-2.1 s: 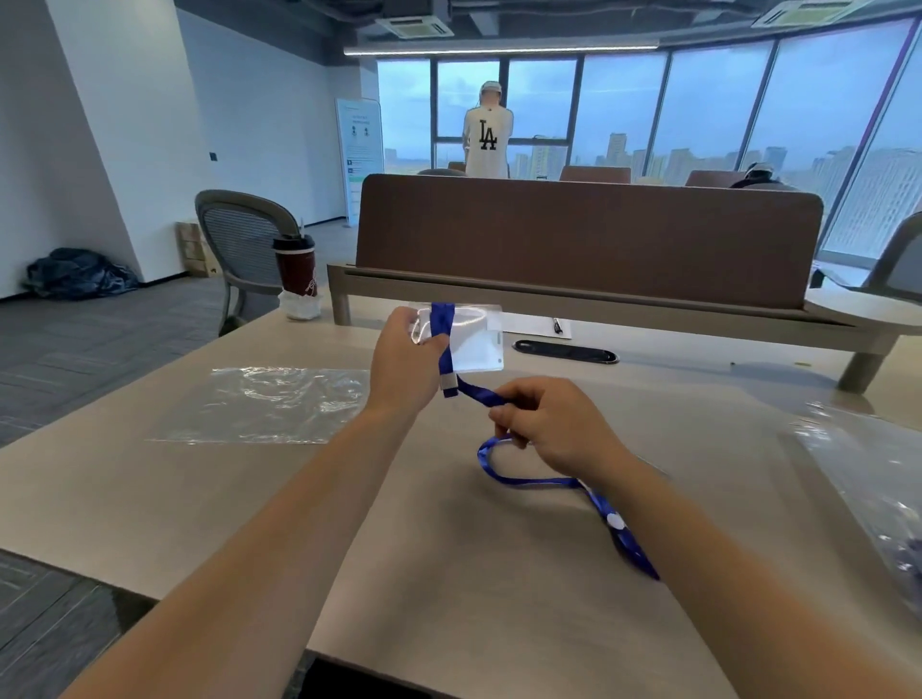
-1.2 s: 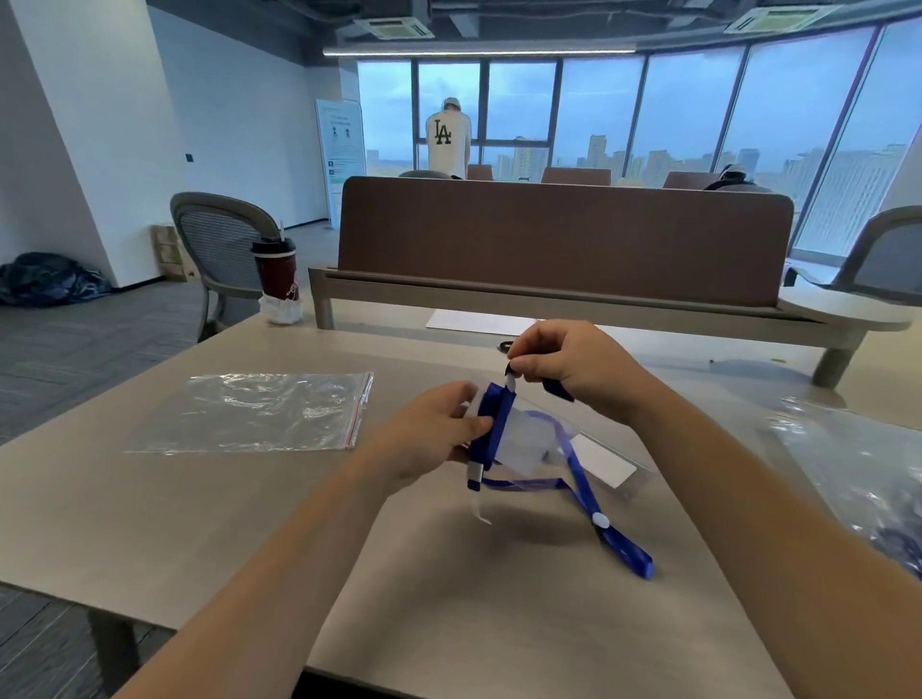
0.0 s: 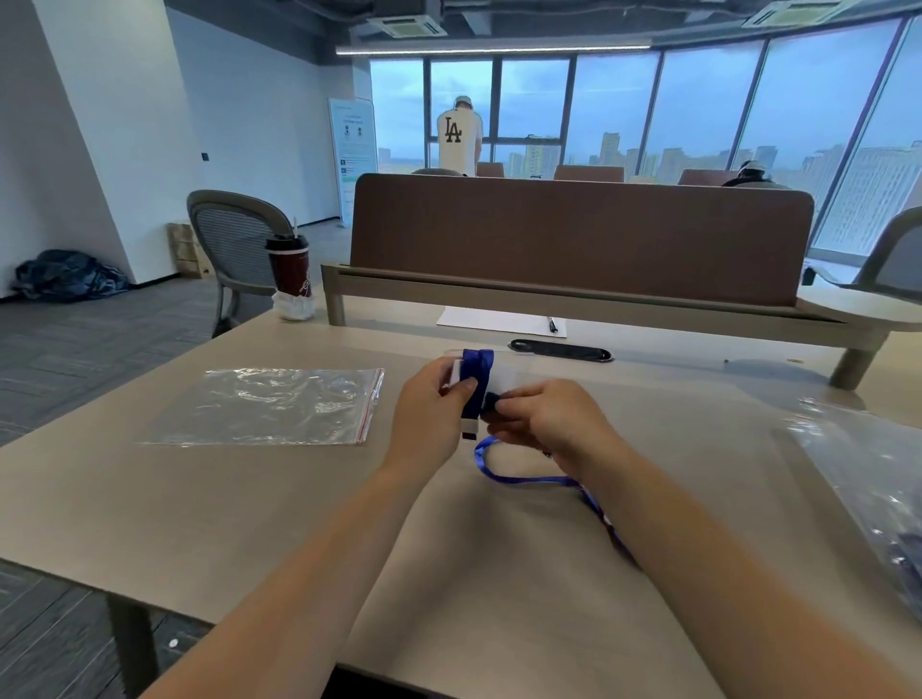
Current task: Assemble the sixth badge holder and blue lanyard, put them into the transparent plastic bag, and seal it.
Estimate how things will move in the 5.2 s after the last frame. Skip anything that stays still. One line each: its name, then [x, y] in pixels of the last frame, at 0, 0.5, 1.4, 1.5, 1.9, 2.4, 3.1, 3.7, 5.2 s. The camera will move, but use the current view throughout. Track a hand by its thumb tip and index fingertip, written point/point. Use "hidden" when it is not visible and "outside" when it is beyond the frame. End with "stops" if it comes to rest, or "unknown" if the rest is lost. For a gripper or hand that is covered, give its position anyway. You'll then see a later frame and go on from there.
clear badge holder wrapped with blue lanyard: [487, 383] [486, 394] [456, 408] [436, 404] [372, 419] [338, 411] [414, 384] [422, 386] [462, 413]
clear zip bag with red seal: [271, 406] [271, 406] [271, 406] [271, 406] [271, 406] [271, 406] [270, 408] [276, 408] [321, 454]
left hand: [465, 376]/[477, 364] [470, 383]/[468, 379] [434, 408]/[431, 393] [415, 408]/[410, 388] [356, 410]/[346, 387] [314, 403]/[300, 395] [372, 403]/[357, 405] [343, 400]/[347, 407] [436, 440]/[424, 425]
right hand: [497, 406]/[491, 405] [484, 414]/[496, 361] [444, 410]/[455, 386] [423, 407]/[432, 384] [354, 403]/[367, 390] [324, 396]/[333, 396] [410, 365]/[418, 367] [419, 362]/[429, 365] [475, 386]/[492, 392]

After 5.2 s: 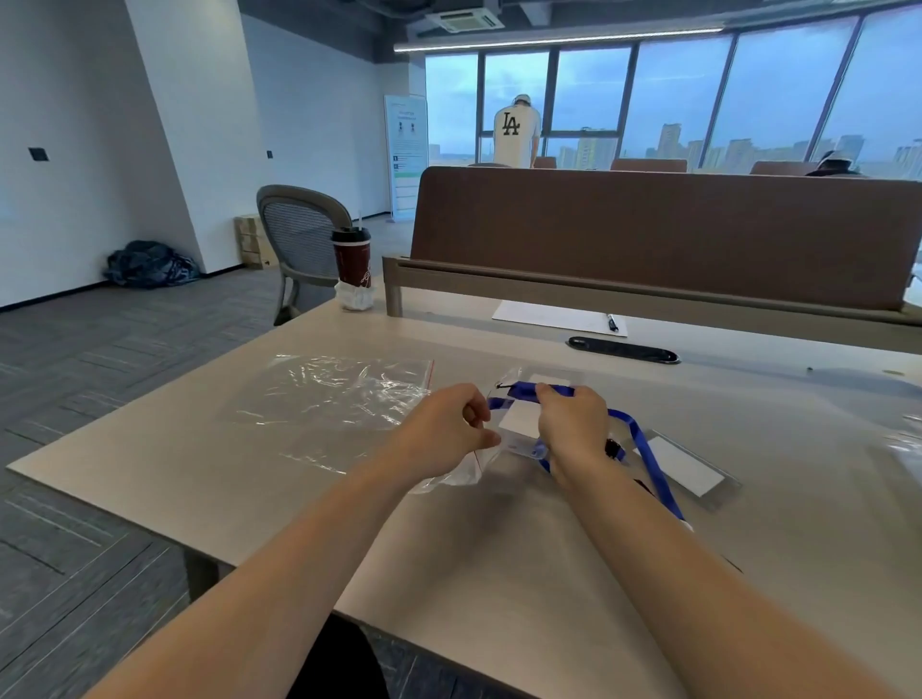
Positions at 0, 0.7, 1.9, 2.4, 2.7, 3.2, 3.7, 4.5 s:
clear badge holder wrapped with blue lanyard: [526, 408] [511, 423] [466, 455] [451, 464] [439, 474] [442, 468] [426, 425] [428, 452]
clear zip bag with red seal: [386, 440] [397, 443] [397, 435] [396, 432] [411, 443] [429, 440] [434, 397] [428, 436]
left hand: [502, 433]/[490, 417] [496, 427]/[488, 412] [446, 424]/[459, 414] [420, 442]/[429, 416] [408, 500]/[401, 489] [368, 446]/[377, 453] [378, 383]/[370, 368] [379, 431]/[373, 429]
right hand: [541, 382]/[557, 388] [529, 409]/[518, 419] [479, 428]/[494, 431] [493, 411]/[481, 409] [501, 439]/[491, 433] [507, 407]/[499, 414] [485, 370]/[504, 366] [449, 427]/[451, 424]

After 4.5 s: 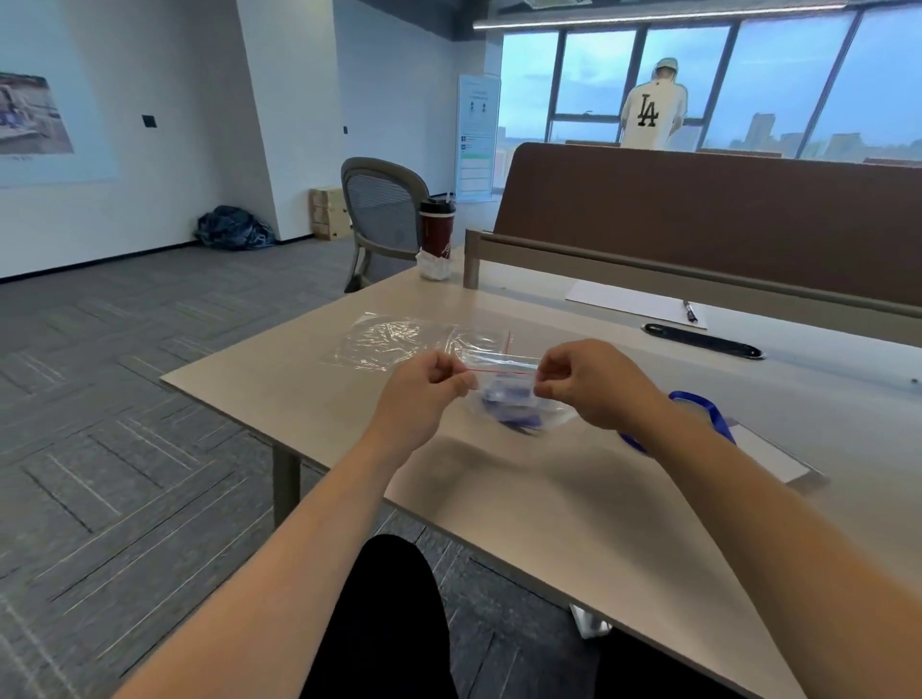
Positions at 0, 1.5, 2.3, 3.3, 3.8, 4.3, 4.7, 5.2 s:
clear badge holder wrapped with blue lanyard: [513, 405] [497, 409] [507, 415] [518, 415] [532, 400] [531, 401] [524, 398] [520, 401]
clear zip bag with red seal: [511, 392] [489, 395] [511, 403] [521, 398] [542, 392] [553, 392] [546, 393] [540, 392]
left hand: [471, 381]/[465, 379] [467, 377]/[468, 380] [487, 386]/[481, 379] [511, 382]/[511, 376] [507, 375]/[505, 384] [506, 370]/[507, 380] stops
right hand: [535, 385]/[535, 382] [465, 376]/[468, 376] [493, 384]/[492, 388] [529, 385]/[527, 387] [566, 382]/[563, 383] [594, 382]/[608, 389] [602, 381]/[601, 381] [602, 369]/[603, 371]

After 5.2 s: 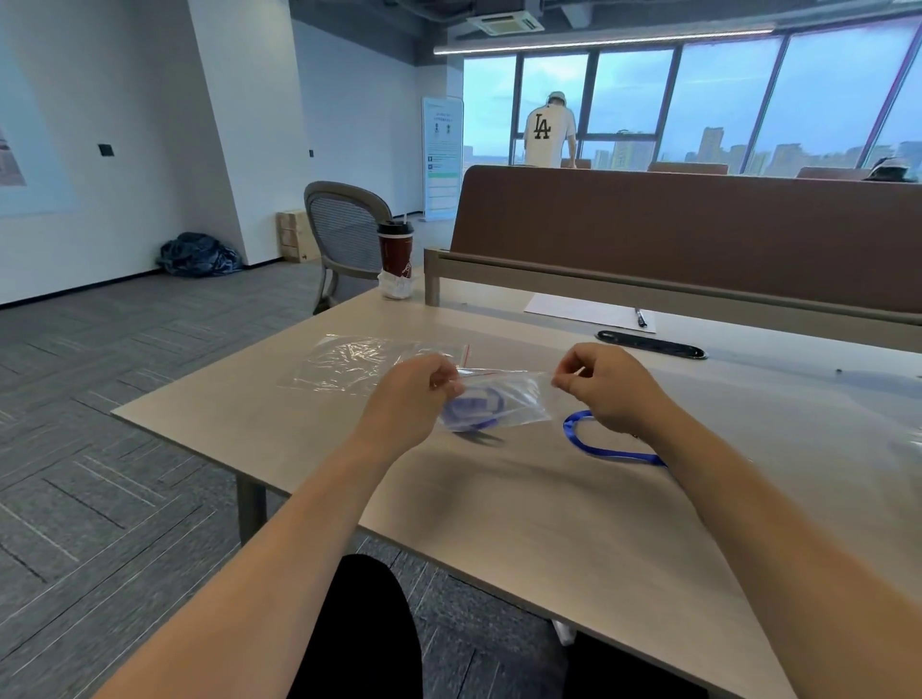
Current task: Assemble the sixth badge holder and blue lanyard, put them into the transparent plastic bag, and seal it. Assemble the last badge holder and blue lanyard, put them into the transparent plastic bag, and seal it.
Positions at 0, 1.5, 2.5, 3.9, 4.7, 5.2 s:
clear badge holder wrapped with blue lanyard: [474, 409] [675, 400] outside outside stops
clear zip bag with red seal: [493, 399] [735, 303] outside outside stops
clear badge holder with white card: hidden hidden hidden [726, 441] [730, 421] [659, 405]
left hand: [457, 382]/[457, 387] [622, 153]/[636, 162] outside [699, 400]/[713, 407] [679, 413]/[669, 396] [626, 393]/[617, 393]
right hand: [553, 375]/[554, 376] [895, 140]/[895, 151] outside [725, 447]/[740, 435] [747, 433]/[757, 411] [713, 431]/[727, 433]

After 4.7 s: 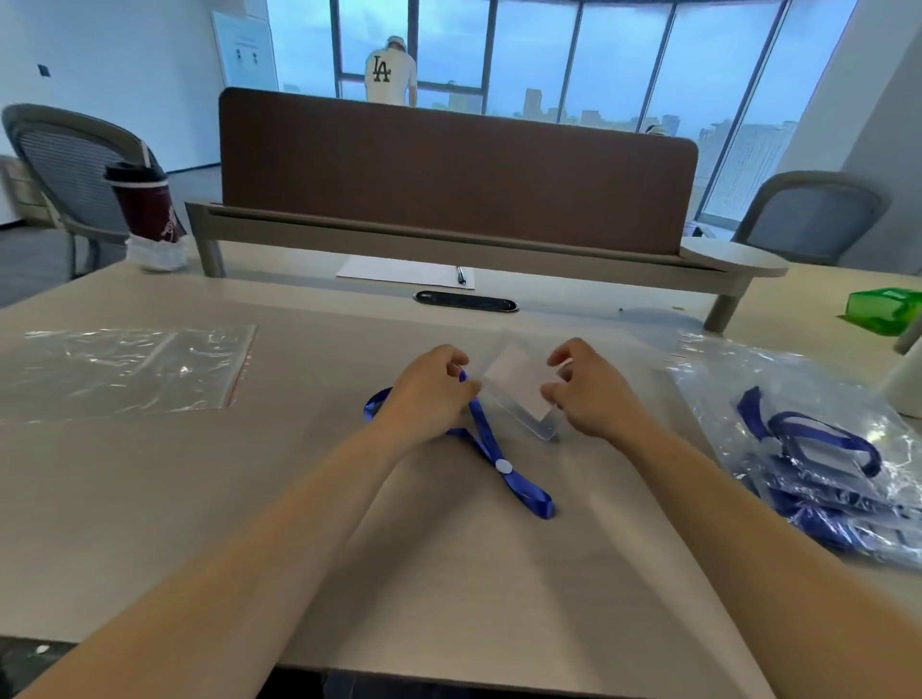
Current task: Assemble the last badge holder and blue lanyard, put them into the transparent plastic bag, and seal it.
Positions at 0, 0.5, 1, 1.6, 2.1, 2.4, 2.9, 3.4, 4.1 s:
clear badge holder with white card: [520, 382] [442, 378] [384, 354] [349, 327] [384, 324] [393, 337] [382, 345] [329, 282] [344, 315]
blue lanyard with white button: [483, 440] [483, 440] [469, 435] [458, 431] [403, 412] [403, 422] [391, 427] [348, 391] [302, 343]
left hand: [477, 378]/[470, 360] [416, 368]/[407, 369] [344, 344]/[343, 339] [315, 319]/[317, 316] [346, 301]/[359, 311] [353, 306]/[365, 321] [356, 319]/[352, 319] [300, 267]/[289, 261] [299, 298]/[309, 290]
right hand: [540, 387]/[548, 364] [506, 394]/[521, 393] [465, 395]/[471, 401] [436, 377]/[432, 372] [386, 279]/[375, 272] [375, 279]/[369, 269] [370, 280]/[373, 253] [323, 335]/[337, 341] [393, 356]/[382, 358]

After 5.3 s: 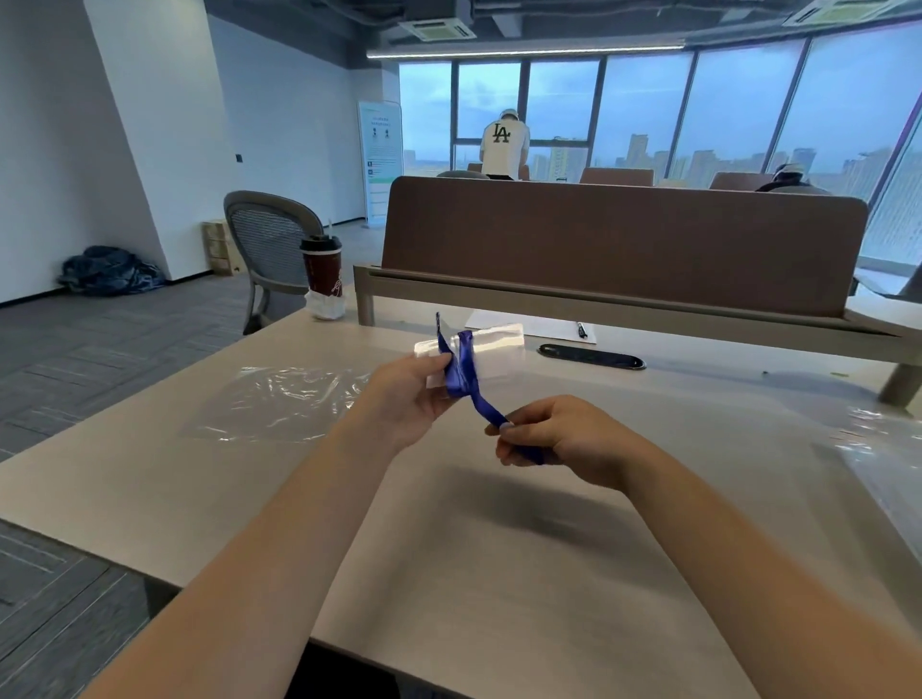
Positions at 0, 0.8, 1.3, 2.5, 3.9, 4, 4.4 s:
clear badge holder with white card: [475, 356] [500, 412] [443, 426] [400, 396] [473, 405] [477, 406] [495, 413]
blue lanyard with white button: [470, 385] [488, 403] [427, 412] [385, 388] [466, 399] [470, 400] [482, 403]
clear zip bag with red seal: [284, 404] [284, 404] [284, 404] [284, 404] [338, 412] [350, 405] [369, 419]
left hand: [452, 359]/[459, 352] [479, 397]/[480, 385] [427, 402]/[419, 389] [343, 363]/[344, 366] [415, 418]/[413, 427] [411, 419]/[411, 430] [433, 436]/[423, 442]
right hand: [504, 432]/[492, 439] [514, 369]/[512, 371] [452, 330]/[449, 380] [406, 363]/[404, 362] [492, 381]/[492, 379] [498, 381]/[498, 380] [511, 385]/[512, 387]

